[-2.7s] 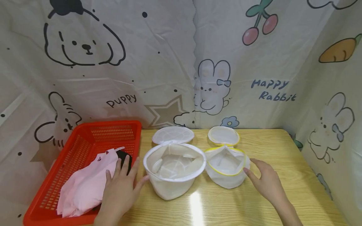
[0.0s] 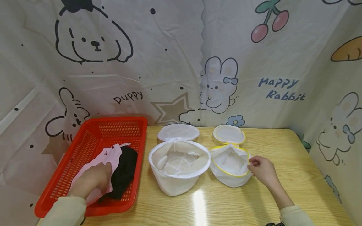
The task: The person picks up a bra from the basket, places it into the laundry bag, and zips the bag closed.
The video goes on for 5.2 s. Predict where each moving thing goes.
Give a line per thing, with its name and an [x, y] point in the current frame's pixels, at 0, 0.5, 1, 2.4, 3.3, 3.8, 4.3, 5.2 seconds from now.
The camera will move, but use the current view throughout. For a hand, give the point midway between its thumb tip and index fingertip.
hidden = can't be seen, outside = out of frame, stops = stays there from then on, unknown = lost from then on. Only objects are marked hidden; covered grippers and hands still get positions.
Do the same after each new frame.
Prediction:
pink bra: [104, 163] [103, 165] hidden [90, 175] [83, 169] [80, 163] [90, 149] [128, 128]

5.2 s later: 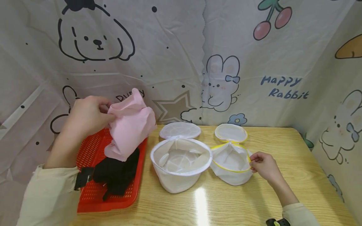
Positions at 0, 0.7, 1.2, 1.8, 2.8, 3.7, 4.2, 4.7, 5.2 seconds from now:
pink bra: [130, 126] [170, 123] [199, 128] [233, 133] [235, 151] [237, 155] [238, 155] [238, 154] [241, 154]
yellow-rimmed mesh laundry bag: [232, 162] [232, 162] [232, 162] [233, 167] [233, 170] [234, 171] [236, 172] [238, 174] [240, 173]
left hand: [114, 113] [155, 113] unknown

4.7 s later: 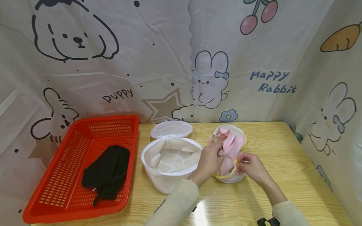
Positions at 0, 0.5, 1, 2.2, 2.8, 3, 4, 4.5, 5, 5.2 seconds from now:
pink bra: [229, 151] [232, 151] [232, 154] [231, 158] [231, 158] [228, 158] [233, 166] [230, 164] stops
yellow-rimmed mesh laundry bag: [230, 171] [231, 170] [233, 171] [231, 172] [231, 171] [230, 172] [232, 173] [227, 179] [229, 177] [229, 176]
left hand: [217, 151] [217, 155] [216, 160] [213, 163] [216, 163] [214, 157] [212, 166] [210, 155] [213, 153] [214, 156]
right hand: [230, 162] [234, 155] [238, 154] [242, 152] [242, 150] [240, 156] [242, 155] [238, 154] [237, 151] [237, 148]

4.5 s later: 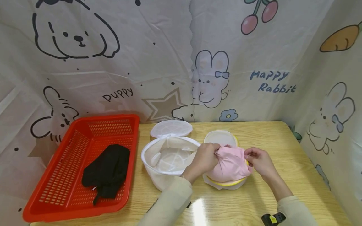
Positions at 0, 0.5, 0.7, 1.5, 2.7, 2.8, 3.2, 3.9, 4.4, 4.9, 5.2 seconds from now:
pink bra: [230, 163] [229, 162] [230, 161] [233, 157] [233, 160] [233, 159] [232, 160] [233, 163] [233, 164] [236, 167] [236, 167]
yellow-rimmed mesh laundry bag: [227, 178] [229, 176] [229, 175] [231, 167] [233, 168] [233, 168] [233, 169] [230, 172] stops
left hand: [210, 154] [213, 152] [214, 155] [220, 154] [210, 154] [210, 154] [212, 154] [212, 151] stops
right hand: [238, 153] [236, 151] [237, 148] [242, 140] [246, 150] [244, 150] [237, 152] [234, 165] [234, 169] [241, 154] [243, 158]

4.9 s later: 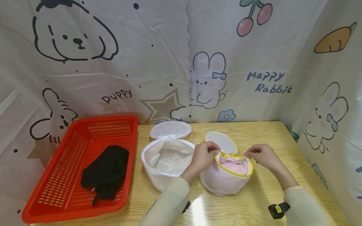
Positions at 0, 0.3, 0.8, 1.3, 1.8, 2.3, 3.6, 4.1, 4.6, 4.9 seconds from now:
pink bra: [234, 166] [234, 167] [234, 157] [233, 161] [227, 161] [229, 162] [230, 165] stops
yellow-rimmed mesh laundry bag: [226, 173] [227, 172] [236, 155] [234, 161] [228, 162] [228, 162] [232, 163] stops
left hand: [212, 149] [212, 149] [206, 141] [205, 144] [204, 145] [204, 145] [203, 146] stops
right hand: [239, 154] [240, 158] [254, 140] [251, 145] [228, 164] [231, 162] [249, 156] [251, 154] [251, 149] [248, 147]

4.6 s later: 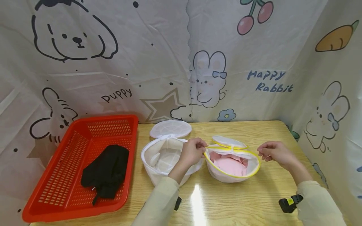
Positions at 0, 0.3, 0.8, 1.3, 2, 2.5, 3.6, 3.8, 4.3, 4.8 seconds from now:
right hand: [251, 148] [249, 147] [243, 145] [247, 144] [250, 135] [252, 131] [257, 125] [256, 127] [256, 136] [252, 145]

